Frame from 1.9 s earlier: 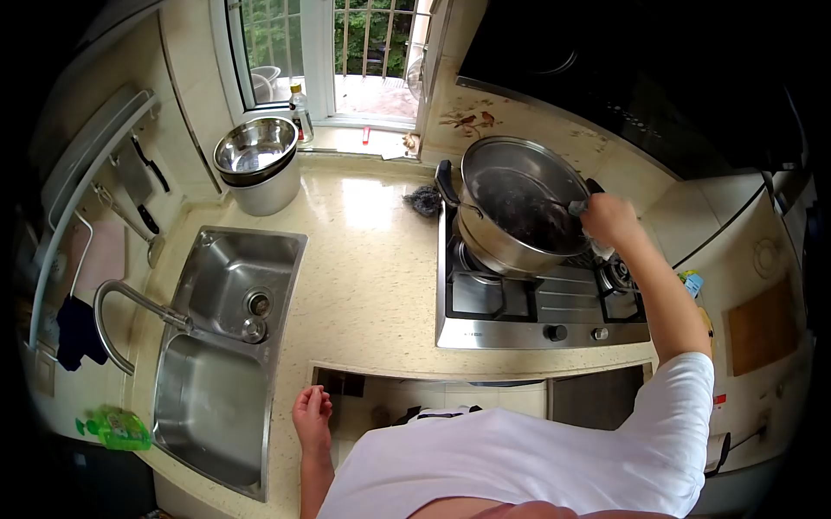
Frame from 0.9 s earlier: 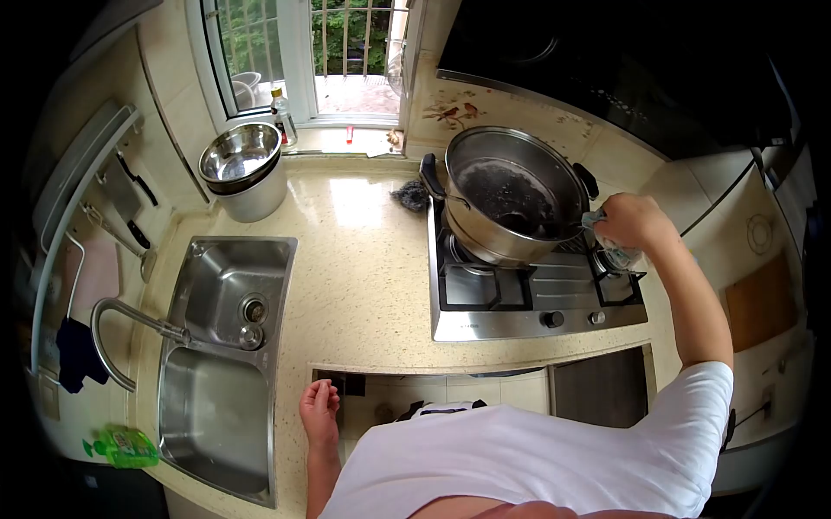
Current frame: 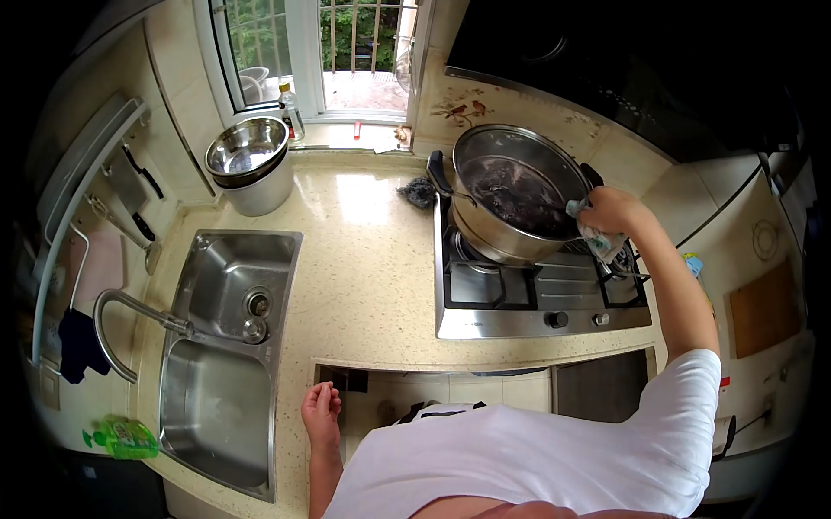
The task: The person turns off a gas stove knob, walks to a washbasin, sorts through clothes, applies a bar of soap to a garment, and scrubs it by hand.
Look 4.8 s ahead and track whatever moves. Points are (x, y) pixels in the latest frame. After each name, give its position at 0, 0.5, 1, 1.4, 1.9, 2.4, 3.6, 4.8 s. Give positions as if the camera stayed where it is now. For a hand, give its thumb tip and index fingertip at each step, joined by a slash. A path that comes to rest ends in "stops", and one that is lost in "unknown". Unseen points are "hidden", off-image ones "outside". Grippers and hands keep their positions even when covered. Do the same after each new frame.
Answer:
metal ladle with wooden handle: (551, 209) (571, 225) (545, 188) (529, 197) (537, 232) (548, 219) (538, 176) (535, 228)
white and teal dishcloth: (597, 237) (627, 248) (590, 223) (574, 221) (601, 262) (607, 281) (572, 184) (597, 252)
right hand: (584, 218)/(596, 218) (620, 228)/(628, 225) (584, 200)/(589, 199) (558, 203)/(574, 202) (595, 235)/(588, 240) (611, 253)/(607, 261) (585, 193)/(580, 178) (592, 234)/(584, 234)

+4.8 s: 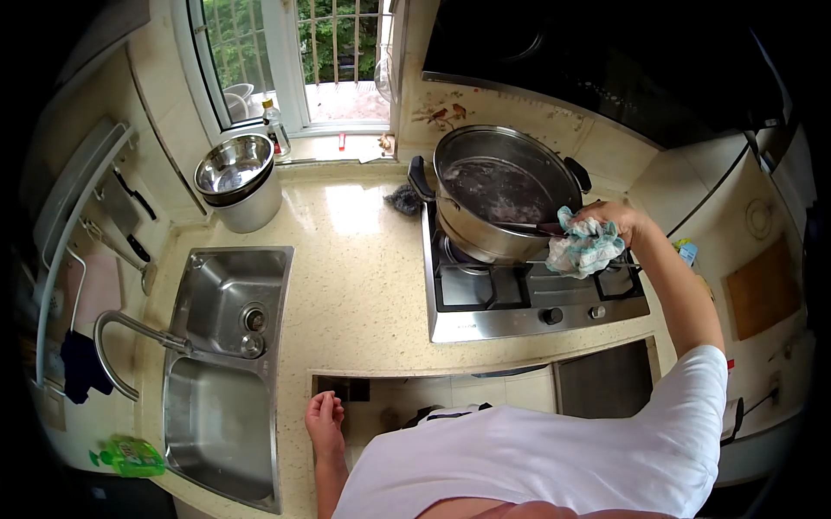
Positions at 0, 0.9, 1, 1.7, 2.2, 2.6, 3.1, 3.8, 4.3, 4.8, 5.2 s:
metal ladle with wooden handle: (519, 226) (556, 196) (565, 194) (526, 178) (512, 206) (541, 229) (544, 197) (538, 221) (569, 206) (577, 206) (579, 205)
white and teal dishcloth: (584, 245) (608, 244) (610, 243) (576, 219) (562, 231) (607, 242) (586, 227) (591, 242) (624, 244) (615, 259) (602, 273)
left hand: (327, 396)/(331, 393) (332, 396)/(336, 395) (332, 397)/(336, 395) (317, 413)/(321, 412) (319, 409)/(322, 407) (328, 395)/(332, 393) (322, 398)/(326, 396) (332, 405)/(335, 403) (358, 406)/(362, 405) (391, 421)/(395, 420) (365, 447)/(369, 446)
right hand: (577, 227)/(570, 229) (614, 235)/(618, 223) (616, 231)/(622, 219) (564, 191)/(573, 197) (547, 212)/(554, 206) (592, 225)/(594, 217) (585, 204)/(586, 202) (583, 228)/(588, 219) (628, 239)/(631, 226) (620, 260)/(623, 246) (606, 271)/(612, 257)

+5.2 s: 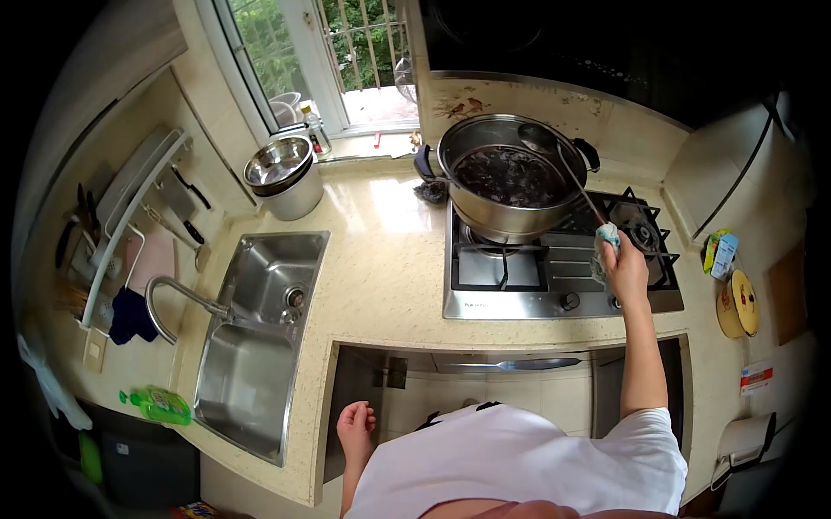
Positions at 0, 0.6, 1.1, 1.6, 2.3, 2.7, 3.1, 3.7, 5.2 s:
metal ladle with wooden handle: (574, 178) (571, 177) (556, 200) (515, 207) (521, 207) (519, 208) (516, 209) (533, 207) (545, 200)
white and teal dishcloth: (604, 248) (595, 250) (598, 236) (557, 228) (552, 226) (550, 221) (572, 215) (574, 209) (588, 277)
left hand: (362, 405)/(366, 404) (323, 447)/(328, 446) (319, 460)/(322, 460) (318, 467)/(321, 467) (322, 467)/(325, 466) (320, 468)/(323, 467) (322, 468)/(325, 468) (325, 461)/(329, 460) (355, 431)/(359, 431)
right hand: (607, 244)/(615, 231) (597, 244)/(607, 235) (599, 228)/(609, 221) (553, 214)/(563, 202) (555, 208)/(560, 198) (553, 200)/(559, 199) (575, 193)/(578, 195) (577, 196)/(585, 177) (596, 246)/(581, 251)

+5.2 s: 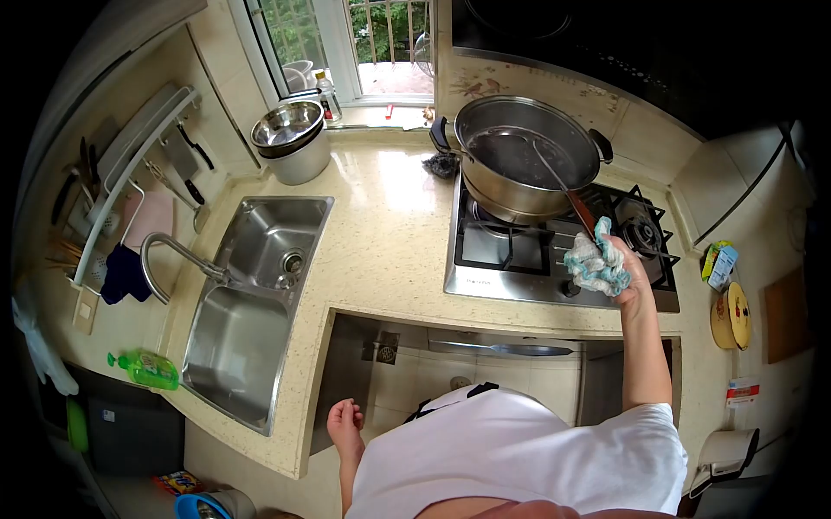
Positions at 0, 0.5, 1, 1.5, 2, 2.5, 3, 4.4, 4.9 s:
metal ladle with wooden handle: (560, 182) (561, 176) (559, 176) (556, 171) (561, 168) (557, 164) (544, 170) (542, 180) (411, 201)
white and teal dishcloth: (596, 262) (592, 257) (581, 260) (584, 259) (596, 244) (582, 244) (553, 254) (552, 271) (422, 257)
right hand: (606, 233)/(591, 236) (600, 232)/(586, 236) (595, 235)/(581, 238) (594, 237)/(583, 238) (604, 224)/(594, 224) (595, 225)/(584, 225) (574, 233)/(563, 232) (576, 251)/(567, 249) (440, 232)/(437, 232)

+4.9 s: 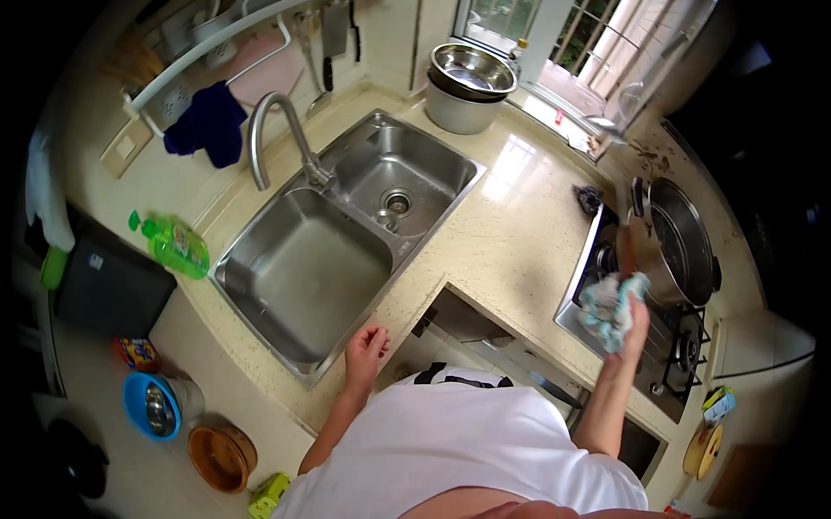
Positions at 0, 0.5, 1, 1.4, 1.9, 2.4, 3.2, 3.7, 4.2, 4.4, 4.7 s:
metal ladle with wooden handle: (619, 253) (412, 216) (411, 227) stops
white and teal dishcloth: (610, 309) (438, 256) (448, 272) (499, 281) stops
left hand: (381, 331)/(385, 333) (324, 364)/(329, 363) (324, 368)/(330, 367) (361, 341)/(365, 342) (429, 346)/(432, 347) (483, 406)/(483, 405) (446, 489)/(447, 486) outside outside (424, 512)/(427, 510) (420, 483)/(424, 481)
right hand: (628, 294)/(621, 291) (443, 236)/(437, 245) (459, 248)/(458, 263) (511, 281)/(522, 281) (632, 372)/(644, 374) (633, 365)/(644, 363) (627, 367)/(638, 358) (627, 367)/(643, 357) (535, 461)/(535, 458) (533, 451)/(533, 446) (520, 415)/(521, 410)

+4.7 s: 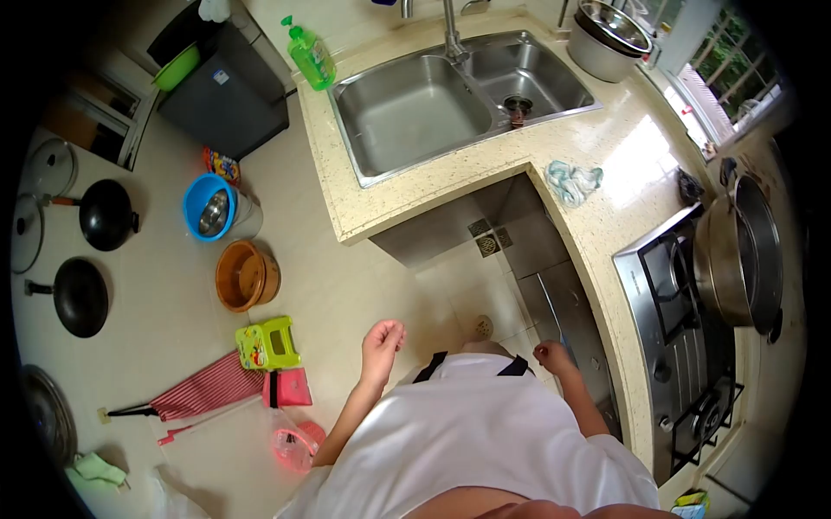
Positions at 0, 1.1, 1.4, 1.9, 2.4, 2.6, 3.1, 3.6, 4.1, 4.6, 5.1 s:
left hand: (397, 325)/(403, 327) (295, 231)/(298, 230) (295, 228)/(299, 230) (320, 198)/(322, 201) (346, 192)/(348, 195) (326, 210)/(329, 212) (241, 275)/(243, 274) (199, 271)/(201, 272) (181, 201)/(183, 203) (197, 153)/(199, 155) (199, 106)/(200, 107)
right hand: (532, 356)/(535, 353) (474, 286)/(478, 286) (478, 272)/(482, 273) (495, 276)/(498, 277) (477, 211)/(476, 210) (452, 178)/(449, 175) (309, 167)/(307, 167) (238, 79)/(244, 70) outside outside outside

